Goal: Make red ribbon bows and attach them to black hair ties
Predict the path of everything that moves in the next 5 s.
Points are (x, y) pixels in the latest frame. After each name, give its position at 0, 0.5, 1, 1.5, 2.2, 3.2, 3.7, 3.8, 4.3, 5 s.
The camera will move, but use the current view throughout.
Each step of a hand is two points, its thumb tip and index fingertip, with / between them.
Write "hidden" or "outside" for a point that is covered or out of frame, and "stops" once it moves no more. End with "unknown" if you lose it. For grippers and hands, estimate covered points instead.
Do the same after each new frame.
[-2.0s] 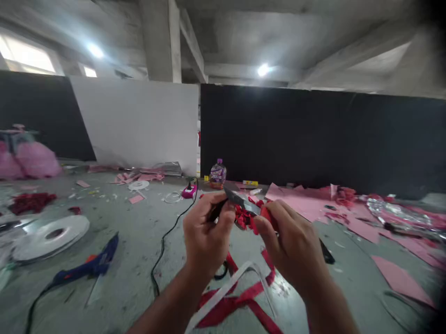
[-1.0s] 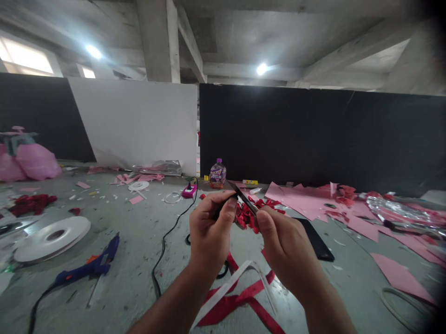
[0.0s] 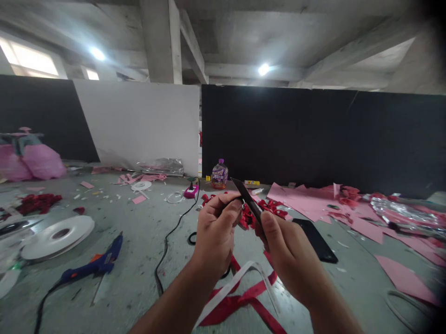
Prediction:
red-handled utility knife: (255, 210) (252, 212) (255, 214) (255, 213) (251, 212) (279, 225) (283, 226) (288, 223) (293, 214) (267, 217)
black hair tie: (238, 200) (234, 198) (236, 199) (235, 197) (229, 194) (240, 217) (246, 226) (247, 226) (240, 214) (221, 215)
left hand: (241, 198)/(236, 197) (236, 195)/(233, 196) (238, 198)/(234, 197) (235, 194)/(232, 199) (235, 194)/(229, 196) (258, 216)/(262, 222) (265, 225)/(268, 224) (265, 228)/(270, 225) (255, 211)/(262, 217) (239, 205)/(245, 220)
right hand: (258, 213)/(266, 246) (258, 214)/(261, 247) (258, 215)/(259, 249) (260, 215)/(266, 249) (258, 218)/(263, 247) (270, 225)/(260, 214) (267, 226)/(260, 221) (268, 224)/(264, 226) (278, 222)/(276, 208) (274, 232)/(271, 223)

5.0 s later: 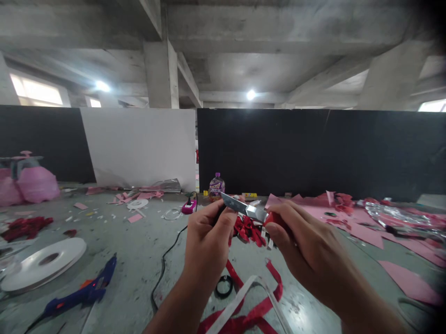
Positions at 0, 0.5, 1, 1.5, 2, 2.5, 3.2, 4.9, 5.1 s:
black hair tie: (219, 214) (218, 213) (223, 212) (227, 213) (223, 206) (226, 208) (229, 208) (241, 230) (239, 250)
left hand: (234, 204)/(241, 218) (233, 205)/(244, 201) (236, 204)/(247, 197) (238, 206)/(249, 204) (231, 203)/(239, 215) (232, 204)/(227, 233) (233, 205)/(242, 213) (242, 209)/(265, 223) (240, 236)/(253, 234)

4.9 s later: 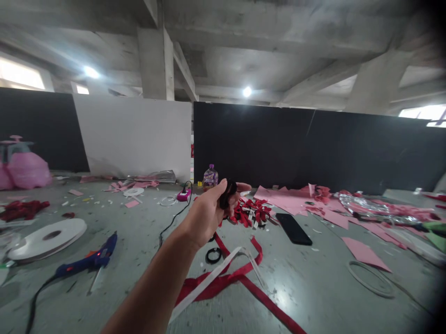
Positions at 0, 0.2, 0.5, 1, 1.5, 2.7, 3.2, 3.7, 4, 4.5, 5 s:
red-handled utility knife: hidden hidden (272, 252) (260, 251) stops
black hair tie: (228, 194) (227, 213) (238, 249) (255, 266) (259, 247) (261, 268) (266, 272) (265, 262) (266, 261) (265, 270) (261, 271)
left hand: (229, 178)/(247, 189) (228, 202)/(238, 201) (239, 242)/(238, 241) (255, 267)/(253, 258) (228, 244)/(219, 248) (238, 252)/(240, 264) (256, 269)/(256, 274) (261, 288)/(265, 295) (256, 270)/(252, 277) (246, 267)/(246, 283) (259, 272)/(261, 284)

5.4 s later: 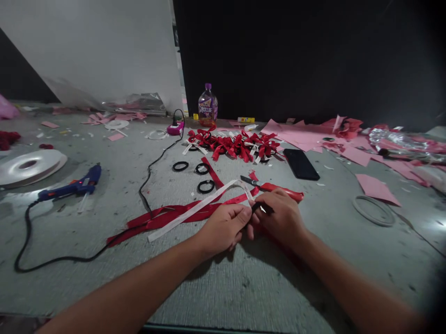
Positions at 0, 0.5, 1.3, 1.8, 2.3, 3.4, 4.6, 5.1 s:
black hair tie: (261, 207) (253, 194) (261, 194) (230, 240) outside (191, 244) (213, 227) (198, 237)
left hand: (255, 208)/(257, 224) (231, 188)/(228, 201) (240, 196)/(233, 213) (217, 265)/(210, 295) outside (178, 240)/(182, 248) (214, 248)/(207, 227) (170, 241)/(172, 252)
right hand: (256, 204)/(256, 210) (278, 188)/(284, 196) (285, 186)/(280, 180) (212, 252)/(203, 254) (209, 295)/(193, 279) (196, 239)/(197, 232) (215, 222)/(213, 208) (209, 227)/(215, 217)

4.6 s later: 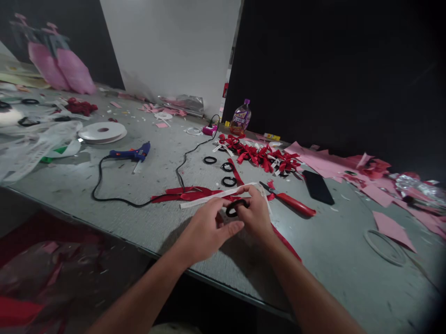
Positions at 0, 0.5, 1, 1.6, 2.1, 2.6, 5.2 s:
black hair tie: (236, 208) (228, 209) (224, 202) (240, 190) (245, 188) (251, 184) (246, 185)
left hand: (239, 218)/(233, 206) (212, 201)/(208, 212) (210, 195)/(215, 204) (187, 202)/(187, 196) (179, 203)/(180, 193) (158, 192)/(161, 190) unknown
right hand: (237, 206)/(237, 195) (234, 206)/(240, 201) (240, 201)/(234, 207) (250, 189)/(246, 194) (253, 185)/(250, 192) (257, 184)/(256, 187) (256, 184)/(252, 191)

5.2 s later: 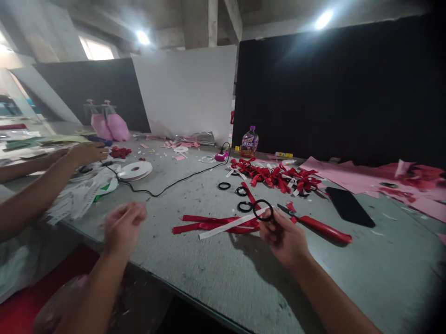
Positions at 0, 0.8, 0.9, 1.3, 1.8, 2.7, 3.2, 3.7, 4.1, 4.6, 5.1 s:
black hair tie: (263, 210) (241, 246) stops
white printed ribbon: (233, 224) (233, 224) (227, 225) (244, 219) (249, 202) (257, 174) (270, 152) (252, 149) (256, 149) (261, 152) (255, 138)
red satin ribbon: (216, 220) (216, 220) (213, 218) (234, 210) (243, 196) (234, 198) (238, 167) (237, 166) (241, 165) (245, 163) (244, 164)
right hand: (272, 209)/(269, 216) (254, 220)/(246, 213) (252, 218)/(245, 216) (258, 209)/(252, 205) (268, 203)/(258, 197) (276, 175)/(273, 178) unknown

